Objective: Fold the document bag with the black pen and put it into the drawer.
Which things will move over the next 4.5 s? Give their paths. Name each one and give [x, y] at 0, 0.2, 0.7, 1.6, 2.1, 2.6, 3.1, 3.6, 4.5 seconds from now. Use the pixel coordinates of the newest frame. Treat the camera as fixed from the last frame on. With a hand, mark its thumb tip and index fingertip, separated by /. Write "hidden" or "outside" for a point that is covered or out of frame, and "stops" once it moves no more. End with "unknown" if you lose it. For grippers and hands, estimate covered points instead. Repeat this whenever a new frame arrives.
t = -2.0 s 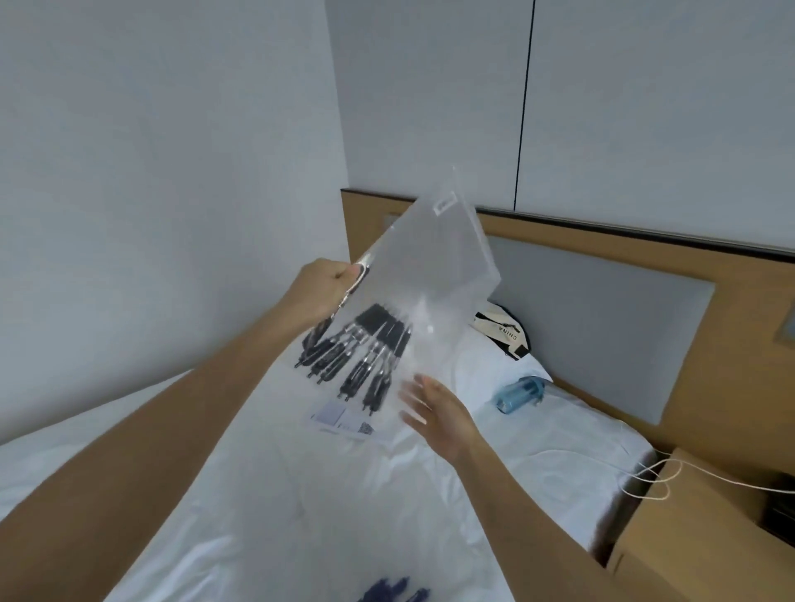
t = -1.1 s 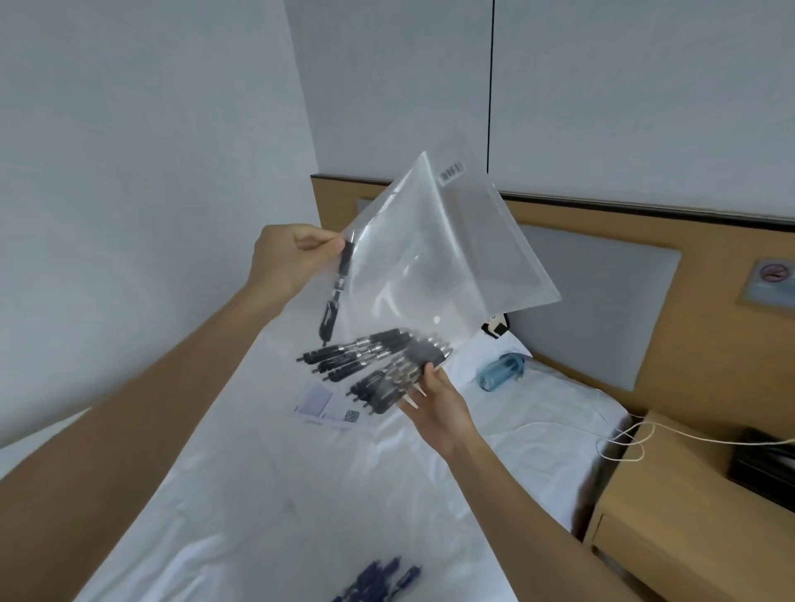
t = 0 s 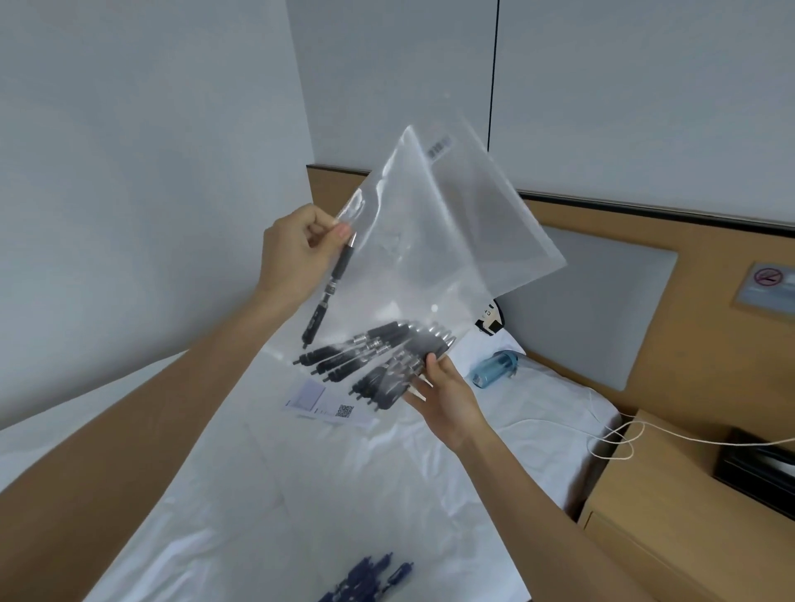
clear plastic document bag: [410, 267] [397, 281] [403, 295] [405, 295] [433, 303] [448, 273] [414, 291] [422, 294] [407, 268]
bunch of black pens: [379, 359] [377, 367] [376, 382] [395, 374] [397, 390] [409, 365] [391, 380] [391, 377] [372, 352]
left hand: [346, 227]/[343, 232] [327, 247]/[318, 246] [353, 259]/[346, 257] [370, 253]/[363, 262] [397, 261]/[379, 273] [367, 252]/[362, 256] [324, 274]/[330, 282] [299, 305]/[298, 302] [325, 314]/[326, 299]
right hand: [428, 356]/[414, 347] [426, 354]/[413, 346] [434, 359]/[415, 357] [454, 356]/[432, 352] [433, 364]/[424, 365] [465, 355]/[447, 346] [429, 368]/[442, 367] [417, 374]/[415, 363] [395, 348]/[395, 331]

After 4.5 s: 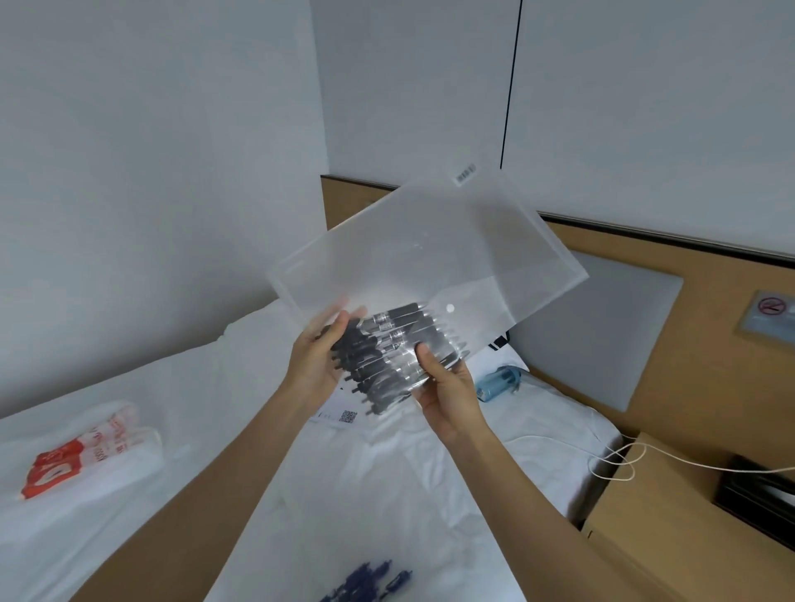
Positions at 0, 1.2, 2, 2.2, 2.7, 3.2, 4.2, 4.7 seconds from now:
clear plastic document bag: [429, 276] [633, 364] outside outside outside outside outside outside
bunch of black pens: [391, 354] [572, 453] outside outside outside outside outside outside
left hand: [349, 315]/[351, 301] [541, 420]/[550, 415] outside outside outside outside outside outside
right hand: [415, 351]/[413, 335] [624, 466]/[640, 450] outside outside outside outside outside outside

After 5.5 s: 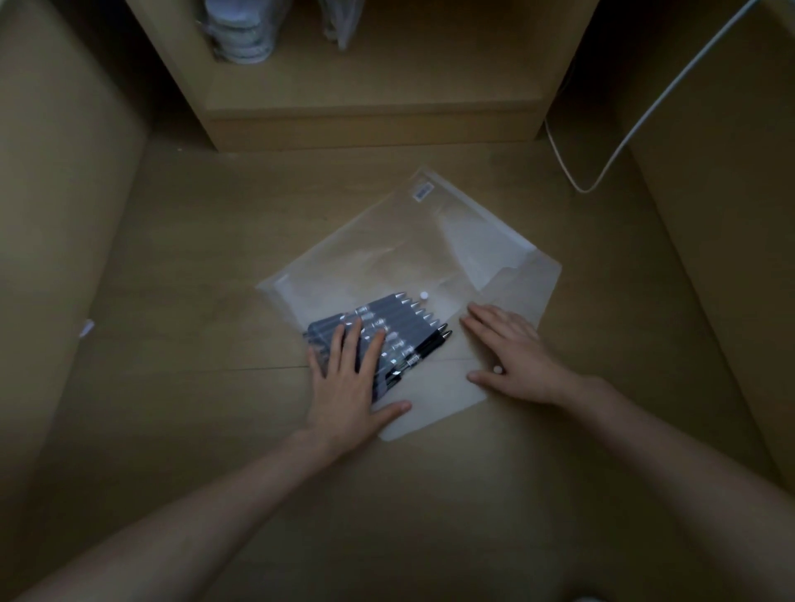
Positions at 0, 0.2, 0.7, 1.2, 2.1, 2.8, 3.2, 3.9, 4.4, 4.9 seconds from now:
clear plastic document bag: [404, 292] [405, 290] [409, 290] [403, 282] [412, 283] [416, 280] [417, 281] [411, 282] [408, 280] [405, 276]
bunch of black pens: [381, 338] [380, 336] [379, 338] [368, 336] [364, 341] [361, 333] [369, 315] [364, 309] [346, 315] [322, 303]
left hand: [412, 400]/[379, 322] [411, 395]/[376, 315] [402, 403]/[376, 321] [401, 407]/[365, 317] [395, 406]/[350, 323] [395, 405]/[341, 322] [390, 404]/[335, 323] [391, 403]/[331, 324] stops
right hand: [469, 372]/[462, 309] [462, 359]/[461, 296] [447, 353]/[455, 283] [413, 361]/[399, 277] [396, 370]/[368, 300] [383, 370]/[356, 301] [374, 347]/[379, 286] [366, 353]/[402, 291] [352, 352]/[382, 303] [327, 338]/[342, 305]

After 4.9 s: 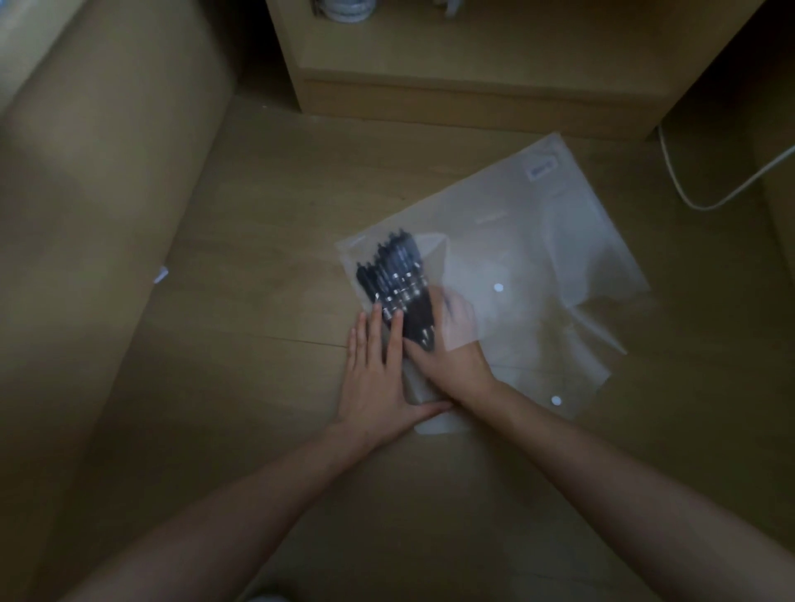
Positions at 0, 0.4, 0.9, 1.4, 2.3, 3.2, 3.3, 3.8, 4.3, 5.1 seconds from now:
clear plastic document bag: [492, 273] [491, 275] [493, 274] [494, 275] [495, 276] [491, 286] [489, 285] [482, 282] [481, 282] [474, 286]
bunch of black pens: [399, 288] [399, 293] [389, 277] stops
left hand: [455, 402]/[401, 306] [452, 402]/[398, 307] [448, 401]/[397, 312] [447, 403]/[396, 311] [446, 400]/[395, 309] [482, 348]/[479, 296] [479, 349]/[477, 297] [452, 326]/[473, 292] [450, 330]/[473, 295] [459, 338]/[469, 306]
right hand: [396, 325]/[414, 292] [417, 363]/[426, 294] [395, 335]/[404, 276] [395, 334]/[406, 277] [416, 327]/[417, 274] [556, 429]/[546, 381] [561, 416]/[549, 397] [543, 394]/[542, 381] [530, 337]/[528, 336] [486, 311]/[487, 309]

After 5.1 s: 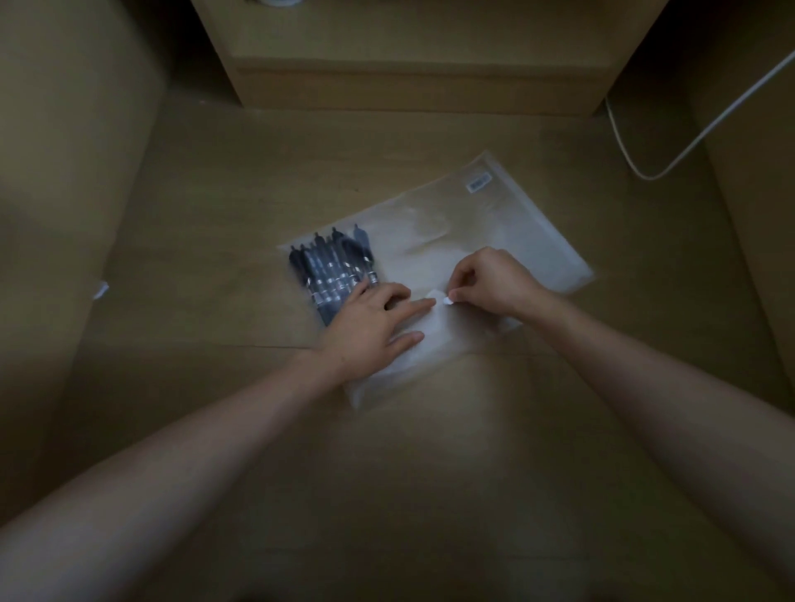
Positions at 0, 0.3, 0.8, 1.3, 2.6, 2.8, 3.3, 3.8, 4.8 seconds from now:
clear plastic document bag: [432, 273] [432, 273] [434, 275] [436, 274] [428, 289] [418, 283] [455, 153] [460, 1] [428, 111]
bunch of black pens: [333, 273] [333, 273] [333, 273] [333, 273] [354, 330] [345, 340] [370, 302] [406, 228] [416, 301]
left hand: [420, 327]/[429, 295] [423, 336]/[427, 299] [422, 337]/[425, 295] [418, 341]/[420, 307] [364, 257]/[331, 248] [334, 263]/[334, 276] [310, 221]/[328, 220] [296, 137]/[346, 147] [341, 217]/[354, 226]
right hand: [447, 298]/[448, 296] [445, 297]/[449, 294] [445, 304]/[447, 299] [443, 305]/[454, 291] [458, 349]/[488, 333] [463, 340]/[486, 324] [519, 260]/[504, 256] [570, 125]/[554, 129] [513, 238]/[511, 221]

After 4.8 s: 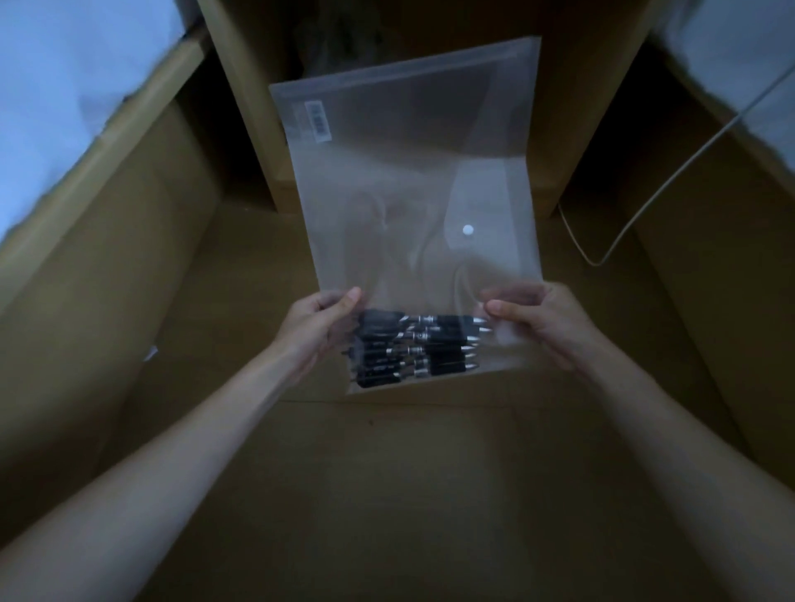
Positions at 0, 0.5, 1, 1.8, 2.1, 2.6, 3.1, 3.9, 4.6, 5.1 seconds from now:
clear plastic document bag: [420, 223] [425, 239] [424, 258] [427, 282] [431, 276] [422, 315] [422, 319] [437, 325] [450, 395] [462, 459]
bunch of black pens: [414, 346] [409, 347] [418, 369] [409, 384] [418, 386] [411, 390] [408, 384] [420, 386] [420, 395] [419, 402]
left hand: [358, 292]/[367, 299] [359, 316]/[358, 316] [371, 335]/[385, 321] [373, 341]/[383, 330] [376, 346]/[381, 330] [371, 364]/[375, 330] [361, 351]/[369, 336] [373, 346]/[383, 352] unknown
right hand: [484, 307]/[481, 295] [484, 314]/[472, 298] [482, 330]/[473, 303] [479, 344]/[471, 322] [484, 347]/[473, 319] [480, 348]/[472, 337] [478, 349]/[469, 332] [498, 348]/[491, 334] unknown

